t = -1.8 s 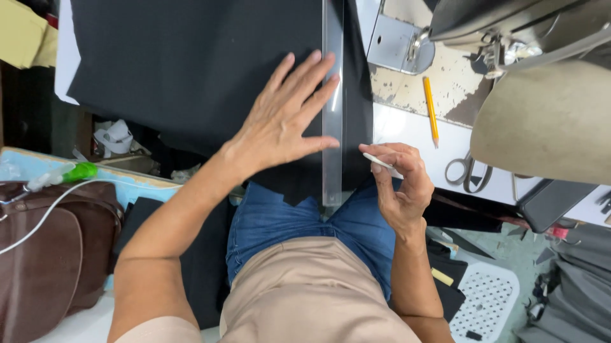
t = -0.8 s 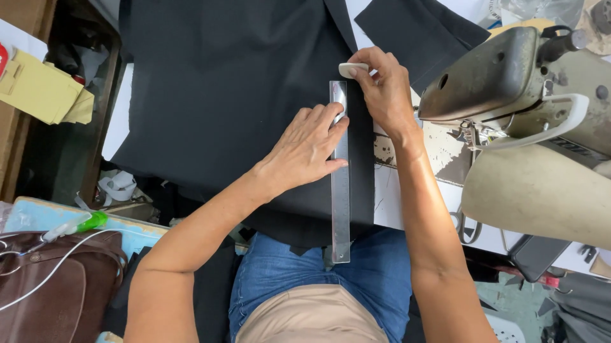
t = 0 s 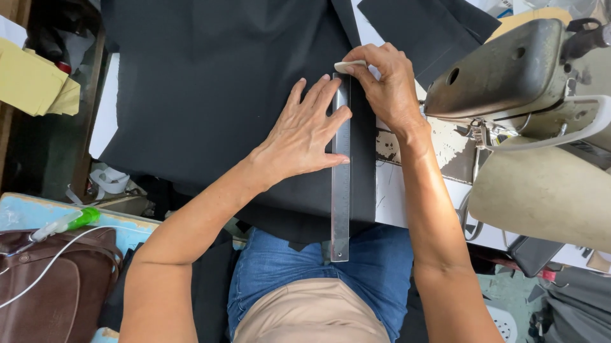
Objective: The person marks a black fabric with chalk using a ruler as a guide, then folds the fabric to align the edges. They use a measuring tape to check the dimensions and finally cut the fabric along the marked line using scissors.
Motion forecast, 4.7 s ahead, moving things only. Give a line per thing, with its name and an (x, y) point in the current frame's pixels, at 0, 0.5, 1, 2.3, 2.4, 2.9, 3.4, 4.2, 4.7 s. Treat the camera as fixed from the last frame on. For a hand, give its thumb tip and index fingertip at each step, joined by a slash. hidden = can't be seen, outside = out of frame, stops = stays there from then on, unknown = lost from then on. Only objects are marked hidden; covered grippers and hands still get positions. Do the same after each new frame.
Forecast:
clear plastic ruler: (341, 168) (341, 169) (342, 213) (354, 213) (356, 209) (279, 105) (252, 179) (254, 143) (270, 145)
white tailor's chalk: (349, 67) (366, 87) (374, 281) (364, 276) (361, 279) (337, 231) (369, 247) (376, 238) (377, 234)
large black fabric garment: (239, 100) (239, 100) (239, 100) (249, 116) (254, 125) (254, 125) (263, 125) (257, 105) (251, 120)
left hand: (344, 160)/(343, 114) (347, 160)/(344, 115) (349, 208)/(343, 163) (351, 29)/(338, 36) (352, 70)/(322, 85) (290, 113)/(293, 106) (278, 173)/(276, 173) (299, 138)/(310, 131) (309, 140)/(334, 128)
right hand: (345, 63)/(342, 68) (371, 85)/(365, 84) (352, 263)/(354, 261) (348, 250)/(345, 265) (346, 252)/(343, 266) (318, 214)/(320, 198) (359, 223)/(360, 213) (368, 216)/(370, 206) (368, 213)/(374, 205)

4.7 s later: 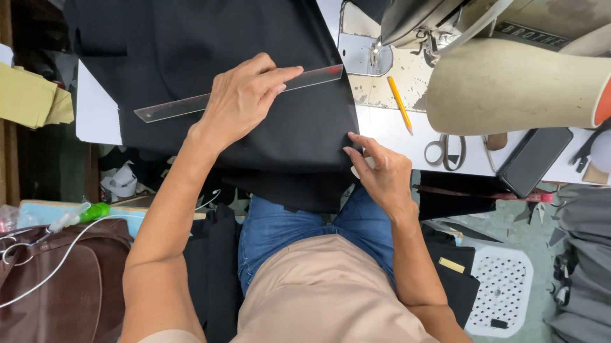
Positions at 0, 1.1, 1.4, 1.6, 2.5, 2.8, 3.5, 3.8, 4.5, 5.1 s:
clear plastic ruler: (240, 94) (247, 102) (248, 101) (248, 101) (246, 101) (234, 110) (232, 110) (232, 111) (232, 111) (236, 108)
white tailor's chalk: (360, 169) (361, 168) (361, 168) (361, 168) (358, 157) (343, 161) (336, 119) (324, 107) stops
left hand: (277, 85)/(297, 67) (283, 91)/(303, 76) (285, 92)/(305, 77) (286, 92)/(306, 76) (283, 90)/(302, 76) (273, 98)/(293, 85) (272, 97)/(291, 84) (271, 99)/(291, 84) (276, 97)/(292, 85) (270, 86)/(292, 71)
right hand: (348, 150)/(353, 141) (347, 150)/(349, 138) (347, 150)/(348, 138) (347, 150)/(348, 138) (350, 149)/(347, 143) (338, 163)/(336, 149) (336, 121)/(343, 114) (323, 109)/(327, 106) stops

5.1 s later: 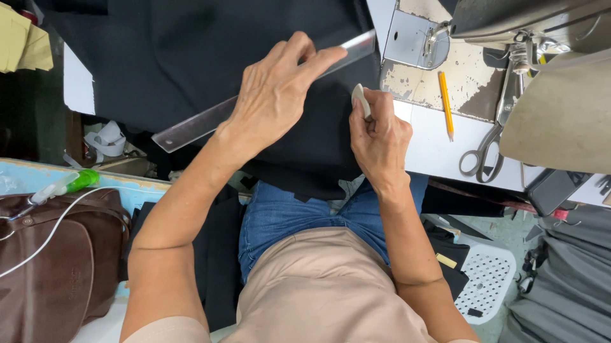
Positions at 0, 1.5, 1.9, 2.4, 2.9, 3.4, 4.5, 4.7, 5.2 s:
clear plastic ruler: (266, 92) hidden (351, 97) (355, 109) stops
white tailor's chalk: (361, 100) (386, 172) (391, 167) (403, 142) (385, 125) (383, 125) (381, 123) (382, 124) (372, 17)
right hand: (358, 103)/(362, 99) (384, 172)/(384, 172) (391, 171)/(392, 169) (401, 141)/(407, 144) (384, 124)/(390, 109) (380, 124)/(385, 112) (379, 124)/(383, 112) (378, 124)/(382, 112) (372, 18)/(370, 6)

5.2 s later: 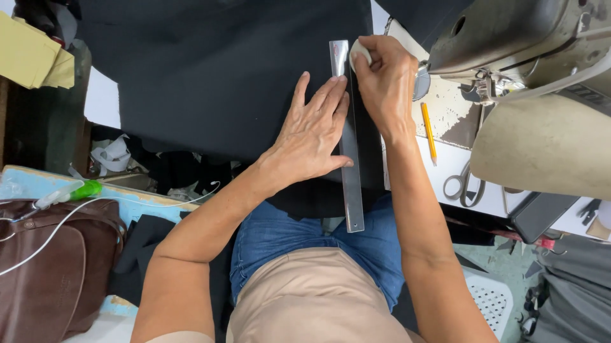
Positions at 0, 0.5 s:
white tailor's chalk: (360, 54) (383, 204)
right hand: (360, 56)/(359, 45) (381, 205)/(380, 191)

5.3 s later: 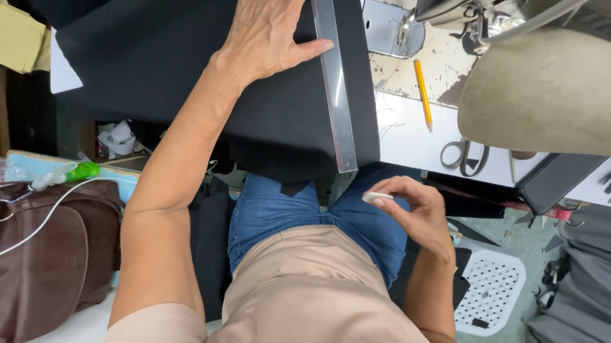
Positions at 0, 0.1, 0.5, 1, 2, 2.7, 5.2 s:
clear plastic ruler: hidden (333, 71) (324, 135) (326, 139) (324, 144) (492, 170) hidden
white tailor's chalk: (377, 197) (385, 196) (358, 64) (327, 24) (339, 218) (487, 197) hidden
large black fabric garment: (229, 59) (229, 59) (229, 59) (229, 59) (229, 59) (229, 59) (285, 36)
right hand: (372, 200)/(374, 198) (378, 198)/(380, 196) (358, 66)/(356, 57) (327, 23)/(317, 17) (337, 218)/(336, 214) (489, 195)/(505, 187) (441, 80)/(443, 59)

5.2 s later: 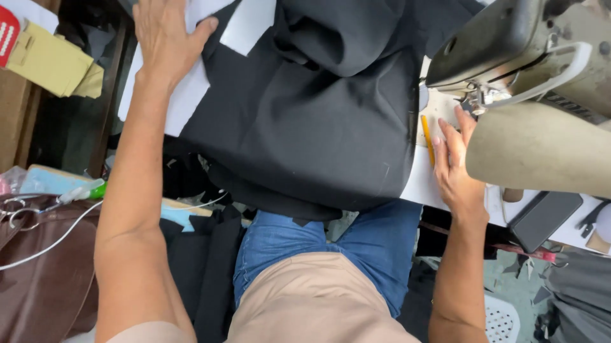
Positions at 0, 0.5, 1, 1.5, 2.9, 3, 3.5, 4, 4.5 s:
large black fabric garment: (305, 91) (296, 94) (286, 78) (273, 70) (289, 78) (297, 71) (300, 87) (286, 102) (292, 94)
left hand: (207, 15)/outside (168, 64)/(161, 53) (246, 52)/(241, 13) (286, 65)/(274, 10) outside outside unknown
right hand: (441, 137)/(442, 121) (379, 149)/(380, 139) (340, 145)/(343, 138) (313, 79)/(322, 37) (320, 96)/(330, 69) (321, 93)/(331, 69) (341, 75)/(356, 68) (325, 95)/(340, 54) (309, 96)/(322, 56)

